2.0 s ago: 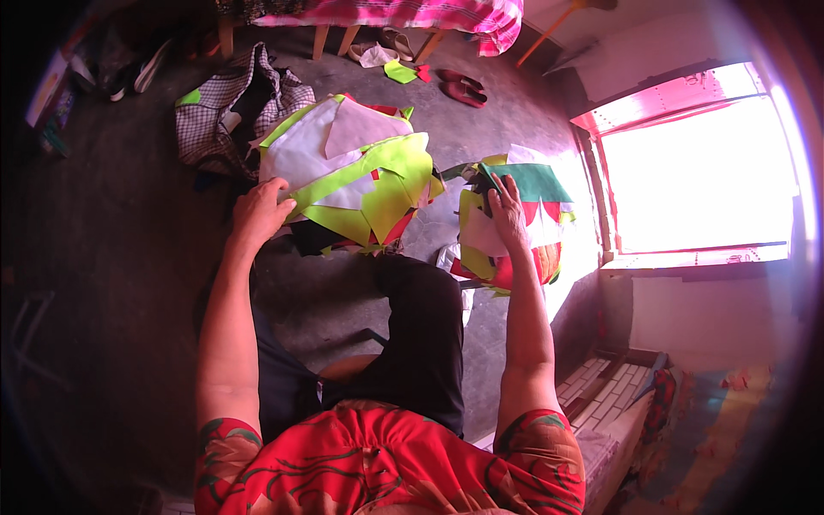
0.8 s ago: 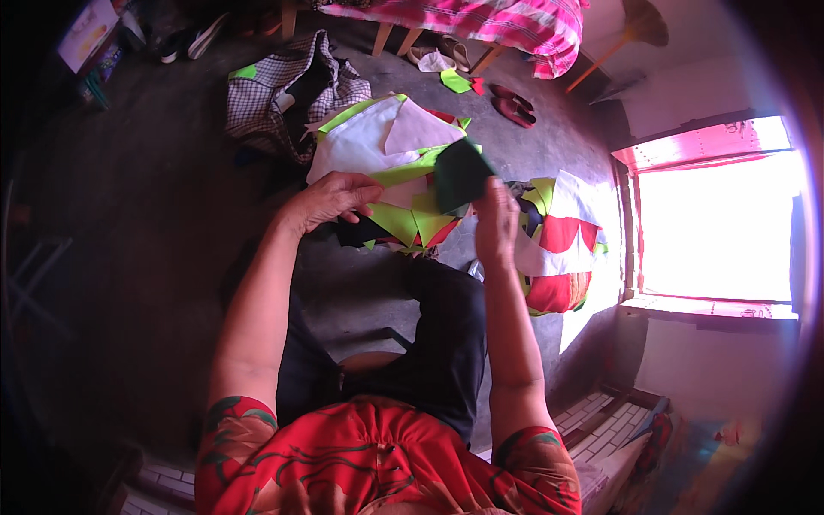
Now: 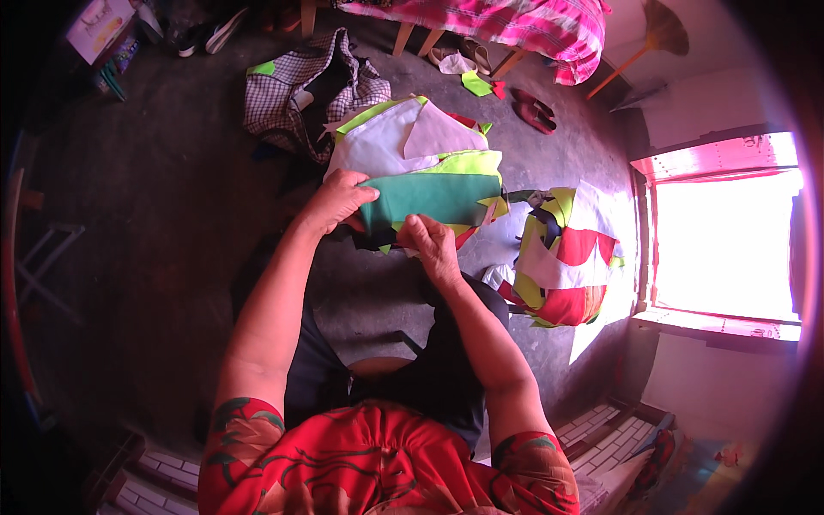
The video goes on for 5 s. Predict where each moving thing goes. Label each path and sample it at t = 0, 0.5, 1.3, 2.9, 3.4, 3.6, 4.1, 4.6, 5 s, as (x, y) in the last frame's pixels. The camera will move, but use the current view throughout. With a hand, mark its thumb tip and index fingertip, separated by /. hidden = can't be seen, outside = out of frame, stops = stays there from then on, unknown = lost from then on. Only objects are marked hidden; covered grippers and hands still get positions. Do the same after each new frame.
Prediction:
left hand: (379, 191)/(381, 194) (395, 194)/(409, 182) (377, 208)/(379, 185) (358, 197)/(356, 178) (359, 196)/(357, 181) (359, 197)/(357, 184) (367, 198)/(361, 190) stops
right hand: (408, 221)/(399, 229) (486, 195)/(441, 173) (492, 187)/(507, 177) (469, 192)/(483, 177) (446, 177)/(435, 181) (406, 194)/(392, 216) (377, 258)/(354, 306) (381, 277)/(341, 349) (378, 271)/(325, 362)

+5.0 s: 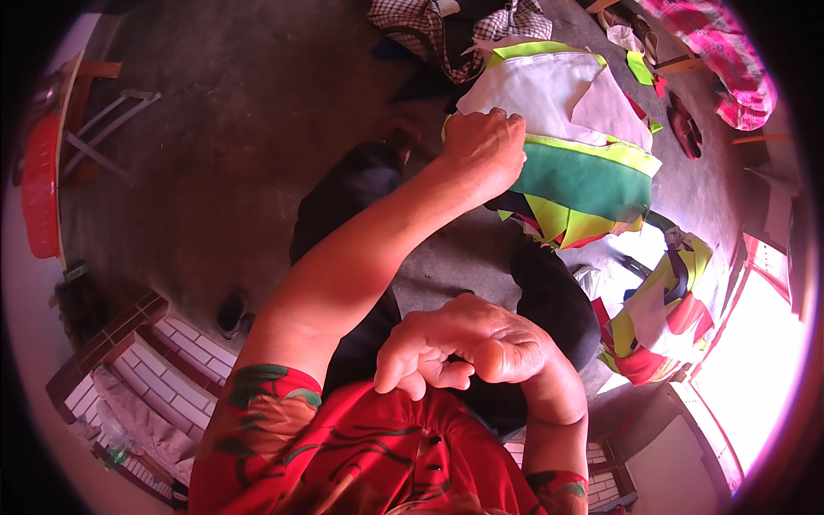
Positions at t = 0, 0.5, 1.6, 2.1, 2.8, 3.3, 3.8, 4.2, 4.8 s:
small brownish food scrap: hidden hidden (448, 416) (488, 327) (459, 351) (471, 299) (509, 243) (508, 260) (516, 244)
right hand: (546, 359)/(388, 384) (556, 359)/(389, 389) (530, 407)/(398, 423) (535, 225)/(431, 327) (540, 333)/(403, 391) (493, 211)/(445, 291) (536, 181)/(512, 210) (522, 236)/(529, 210) (542, 230)/(533, 211)

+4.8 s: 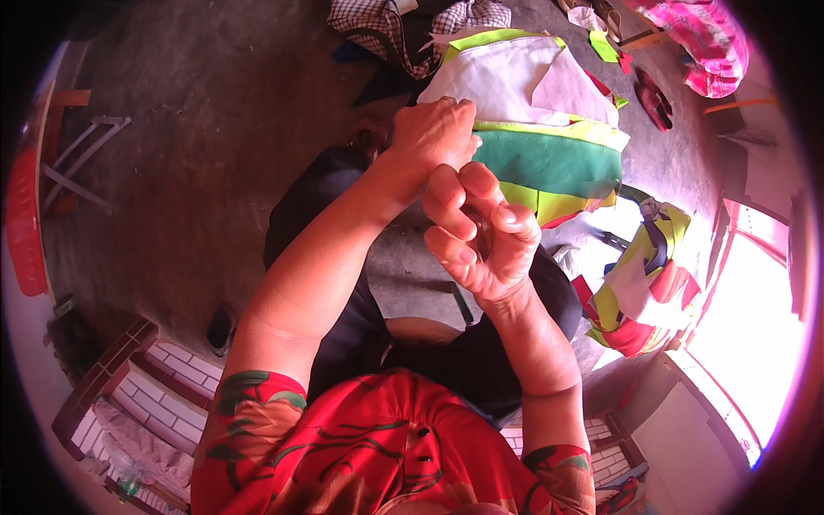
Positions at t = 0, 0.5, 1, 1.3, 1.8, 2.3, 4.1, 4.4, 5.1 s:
red fabric piece with orange patch: (636, 333) (636, 333) (636, 333) (636, 333) (636, 333) (636, 333) (636, 333) (669, 295) (686, 380)
long white fabric strip: (648, 306) (648, 306) (648, 306) (648, 306) (648, 306) (648, 306) (644, 294) (647, 294) (720, 394)
small brownish food scrap: (479, 229) (464, 306) hidden hidden hidden hidden hidden hidden hidden
left hand: (471, 139)/(460, 124) (475, 141)/(463, 125) (476, 139)/(468, 117) (469, 135)/(460, 113) (460, 145)/(459, 118) (456, 132)/(451, 105) unknown
right hand: (503, 212)/(493, 195) (504, 268)/(423, 337) (560, 216)/(508, 277) (608, 313)/(589, 322) (557, 339)/(549, 336) (527, 329)/(524, 311) (634, 300)/(644, 304) (647, 302)/(650, 303) (717, 406)/(723, 374)

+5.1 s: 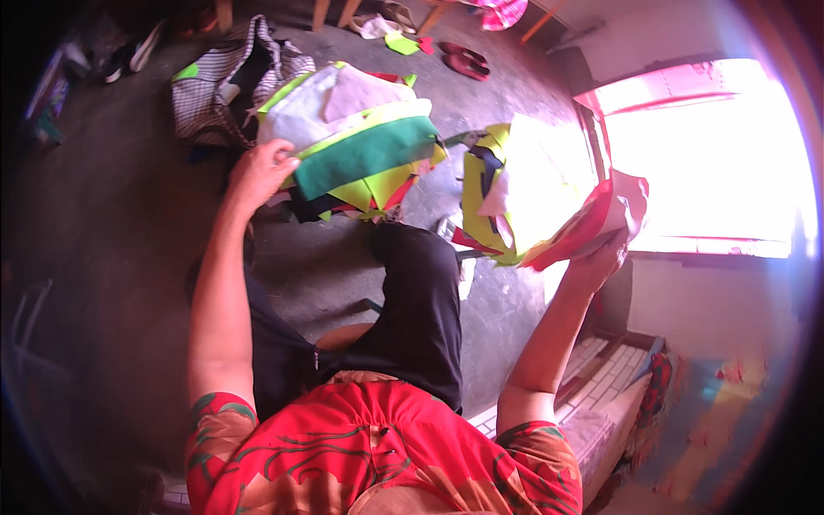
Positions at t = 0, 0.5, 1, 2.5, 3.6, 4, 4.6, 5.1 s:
red fabric piece with orange patch: (583, 229) (350, 181) (347, 166) (280, 144) (358, 160) (342, 152) (341, 158) (325, 157)
long white fabric strip: (621, 211) (425, 130) (414, 130) (368, 144) (296, 114) (278, 107) stops
left hand: (295, 163)/(287, 148) (308, 138)/(344, 138) (317, 130)/(328, 126) (257, 114)/(270, 112) (285, 123)/(293, 130) (285, 115)/(317, 111) (287, 126)/(289, 124) (267, 121)/(265, 120)
right hand: (632, 222)/(614, 199) (438, 153)/(409, 137) (431, 143)/(404, 127) (399, 144)/(388, 142) (405, 151)/(382, 134) (404, 147)/(377, 130) (388, 149)/(379, 141) (390, 149)/(383, 144)

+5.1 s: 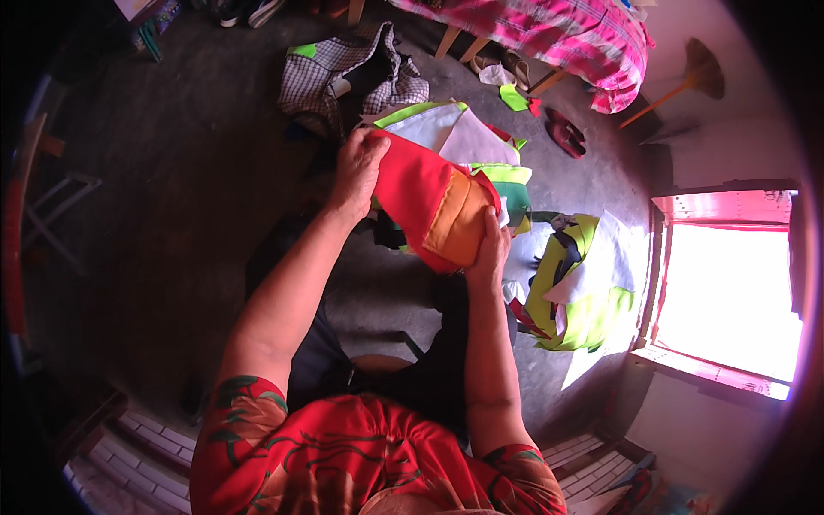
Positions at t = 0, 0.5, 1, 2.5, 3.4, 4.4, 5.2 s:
red fabric piece with orange patch: (435, 200) (502, 114) (497, 151) (499, 164) (490, 155) stops
long white fabric strip: (427, 133) (427, 133) (427, 133) (371, 147) (419, 176) (417, 151) (399, 152)
left hand: (387, 139)/(385, 137) (374, 132)/(365, 127) (387, 137)/(382, 135) (342, 111)/(359, 104) (425, 179)/(426, 160) (371, 135)/(373, 124) (357, 123)/(357, 115)
right hand: (491, 210)/(484, 202) (559, 93)/(551, 80) (509, 180)/(507, 176) (453, 202)/(476, 177) (422, 196)/(431, 174) (481, 172)/(473, 168) (433, 200)/(441, 191)

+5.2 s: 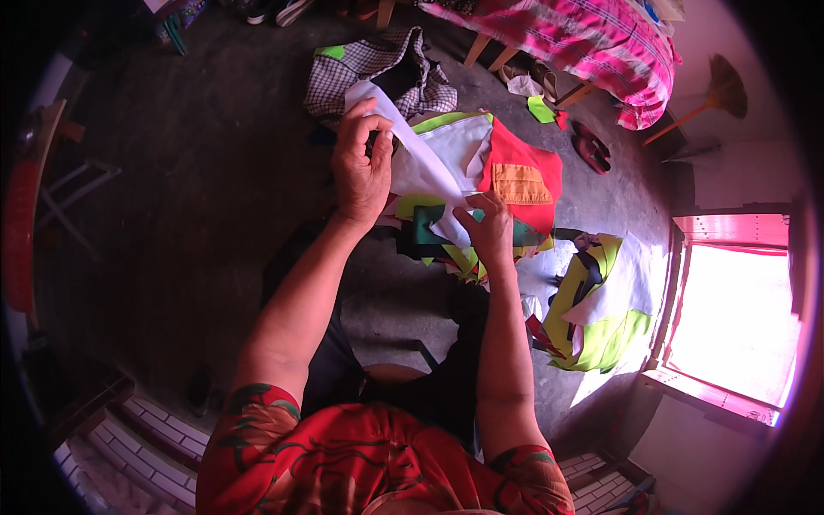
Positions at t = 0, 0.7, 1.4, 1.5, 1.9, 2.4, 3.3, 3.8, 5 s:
long white fabric strip: (426, 164) (434, 202) (455, 193) (444, 188) (433, 137) (448, 146) (438, 155) stops
left hand: (386, 132)/(386, 124) (434, 180)/(441, 172) (399, 144)/(400, 135) (378, 128)/(377, 124) (369, 109)/(395, 120) (368, 111)/(376, 115) (370, 115)/(380, 119) (458, 219)/(451, 174) (403, 266)/(405, 256)
right hand: (458, 213)/(467, 204) (456, 212)/(445, 190) (462, 188)/(458, 183) (454, 180)/(451, 173) (456, 98)/(456, 88) (517, 120)/(517, 113) (495, 343)/(505, 315) (476, 357)/(492, 332) (578, 297)/(611, 291)

